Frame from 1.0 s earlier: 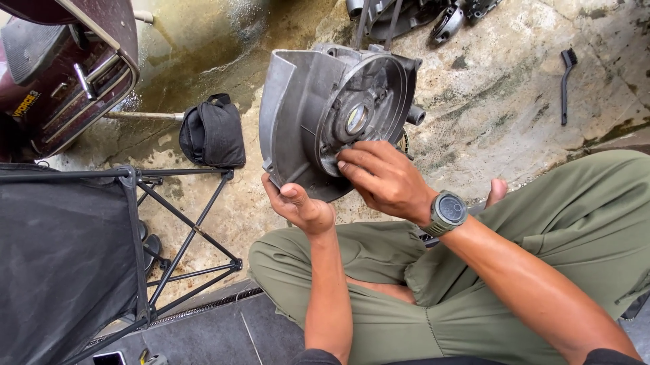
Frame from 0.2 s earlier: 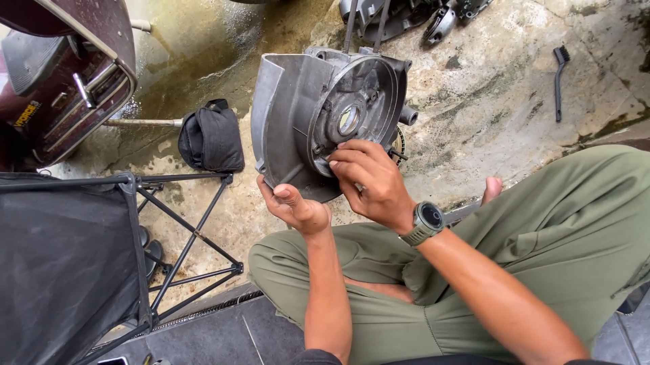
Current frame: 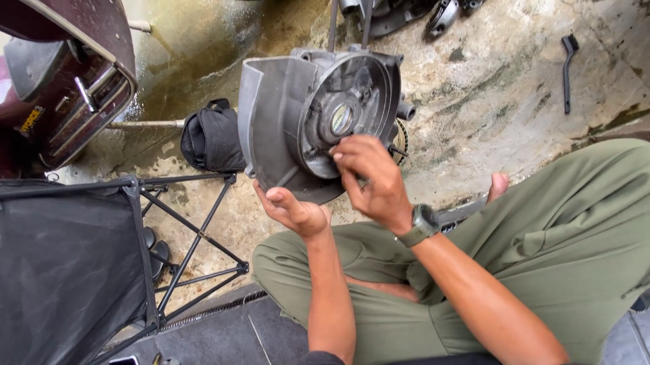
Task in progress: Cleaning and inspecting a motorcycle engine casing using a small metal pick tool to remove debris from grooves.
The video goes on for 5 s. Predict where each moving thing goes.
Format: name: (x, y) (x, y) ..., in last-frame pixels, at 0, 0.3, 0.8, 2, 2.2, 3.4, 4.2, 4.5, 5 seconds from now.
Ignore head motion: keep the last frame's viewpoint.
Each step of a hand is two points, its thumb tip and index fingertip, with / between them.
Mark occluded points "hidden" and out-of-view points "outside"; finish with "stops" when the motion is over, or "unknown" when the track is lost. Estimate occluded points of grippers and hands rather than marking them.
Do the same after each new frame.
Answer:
grey metal engine casing: (320, 122) (320, 120) (315, 122) (316, 123) (317, 124) (332, 126) (335, 130) stops
left hand: (272, 194)/(260, 167) (277, 182)/(272, 162) (269, 195)/(261, 169) (275, 192)/(258, 171) (277, 190)/(255, 169) (281, 205)/(276, 176) (287, 209)/(283, 180) stops
right hand: (336, 167)/(331, 165) (338, 164)/(332, 163) (337, 162)/(331, 161) (334, 165)/(328, 165) (335, 163)/(330, 164) (347, 173)/(343, 176) stops

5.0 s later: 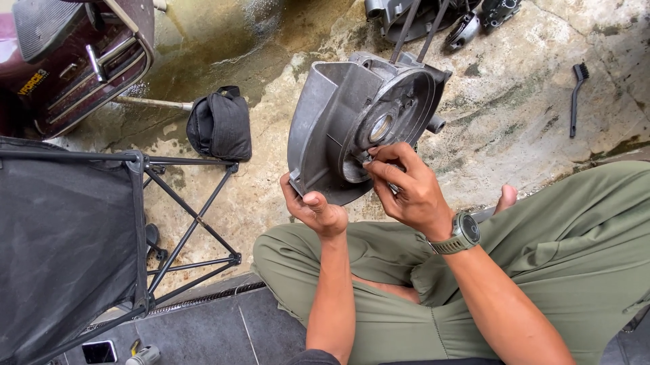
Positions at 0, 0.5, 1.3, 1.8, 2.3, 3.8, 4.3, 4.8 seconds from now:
small metal pick tool: (379, 165) (380, 168) (382, 169) (383, 168) (378, 169) (382, 176) (381, 183) (378, 182)
left hand: (306, 198)/(304, 169) (309, 197)/(307, 169) (318, 198)/(312, 171) (317, 197)/(313, 168) (310, 199)/(307, 168) (306, 202)/(296, 165) (298, 192)/(281, 165) (294, 203)/(297, 159)

